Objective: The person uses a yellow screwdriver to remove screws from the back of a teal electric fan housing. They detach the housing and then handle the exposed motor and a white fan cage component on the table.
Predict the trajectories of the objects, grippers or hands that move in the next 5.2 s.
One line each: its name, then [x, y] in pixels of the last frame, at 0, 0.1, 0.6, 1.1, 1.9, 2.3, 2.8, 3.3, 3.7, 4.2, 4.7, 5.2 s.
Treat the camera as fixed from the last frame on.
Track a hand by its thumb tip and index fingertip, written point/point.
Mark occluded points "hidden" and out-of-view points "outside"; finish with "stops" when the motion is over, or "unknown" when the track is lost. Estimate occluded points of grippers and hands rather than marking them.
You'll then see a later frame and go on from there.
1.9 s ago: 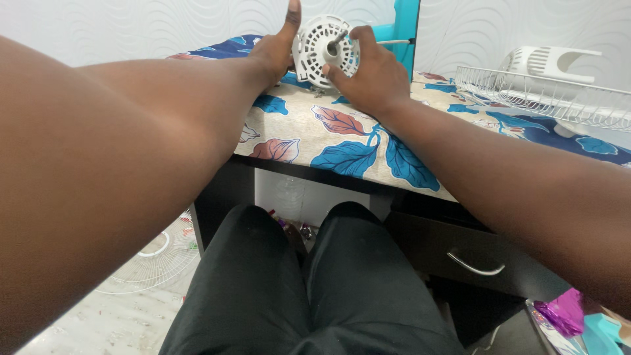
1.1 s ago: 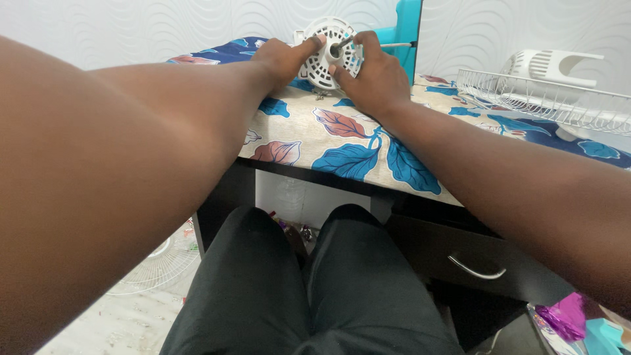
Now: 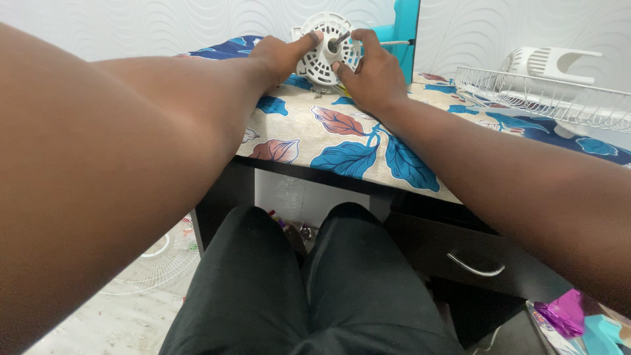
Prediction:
small metal screw: hidden hidden hidden hidden hidden [327, 93] [354, 53] [350, 46] [346, 44] hidden hidden hidden
left hand: [321, 36]/[291, 70] [321, 37]/[293, 72] [319, 38]/[292, 71] [320, 36]/[289, 70] [316, 32]/[282, 64] [315, 32]/[283, 63] [318, 35]/[282, 61] [318, 39]/[282, 65] [320, 40]/[285, 63] [320, 41]/[286, 63] [321, 39]/[286, 63] [312, 48]/[317, 49]
right hand: [336, 66]/[355, 34] [337, 66]/[355, 31] [337, 67]/[354, 33] [339, 68]/[356, 29] [329, 99]/[321, 91] [330, 95]/[335, 92] [355, 55]/[358, 54] [354, 51]/[358, 47] [349, 48]/[353, 42] [350, 49]/[354, 43] [354, 43]/[359, 36] [356, 34]/[364, 32]

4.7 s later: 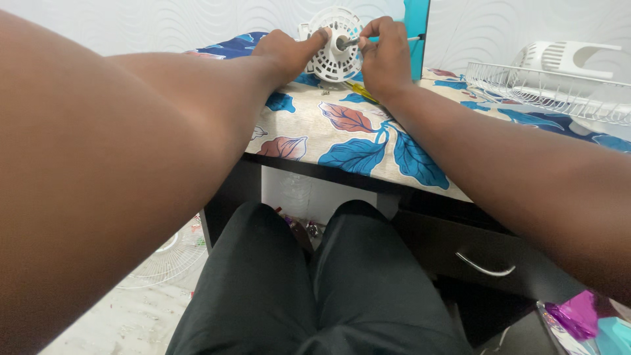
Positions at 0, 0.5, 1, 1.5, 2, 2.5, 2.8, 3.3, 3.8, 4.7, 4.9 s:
left hand: [329, 34]/[294, 59] [321, 44]/[325, 45] [330, 33]/[293, 62] stops
right hand: [363, 38]/[368, 32] [365, 30]/[373, 27] [371, 29]/[379, 24] [360, 38]/[367, 34] [355, 44]/[359, 41] stops

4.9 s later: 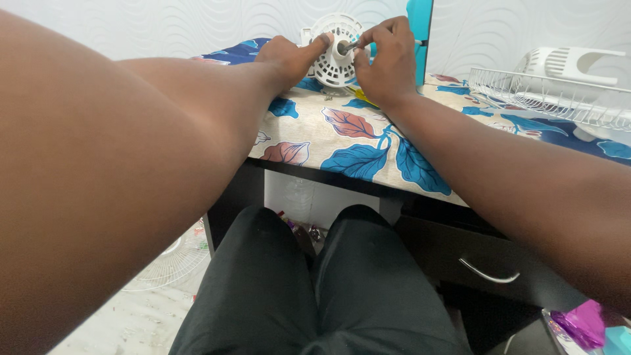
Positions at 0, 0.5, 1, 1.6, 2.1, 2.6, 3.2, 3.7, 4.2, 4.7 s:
left hand: [332, 39]/[296, 66] [331, 39]/[295, 66] [331, 40]/[294, 66] [325, 33]/[298, 63] [325, 30]/[295, 65] [322, 28]/[294, 61] [325, 27]/[299, 54] [352, 92]/[324, 14] [349, 88]/[321, 7] [346, 98]/[319, 7]
right hand: [357, 54]/[363, 46] [356, 54]/[361, 46] [363, 46]/[367, 36] [377, 39]/[381, 37] [374, 43]/[376, 44] [343, 81]/[355, 55] [335, 82]/[359, 48] [340, 84]/[367, 51] [336, 87]/[347, 57] [341, 86]/[351, 59]

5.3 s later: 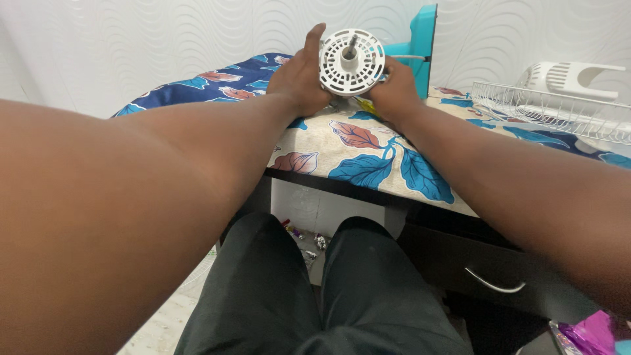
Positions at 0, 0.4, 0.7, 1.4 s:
left hand: [338, 94]/[318, 22] [332, 85]/[312, 34] [325, 85]/[317, 34] [315, 81]/[317, 23]
right hand: [351, 86]/[360, 60] [361, 66]/[363, 70] [366, 64]/[368, 68] [371, 58]/[371, 61]

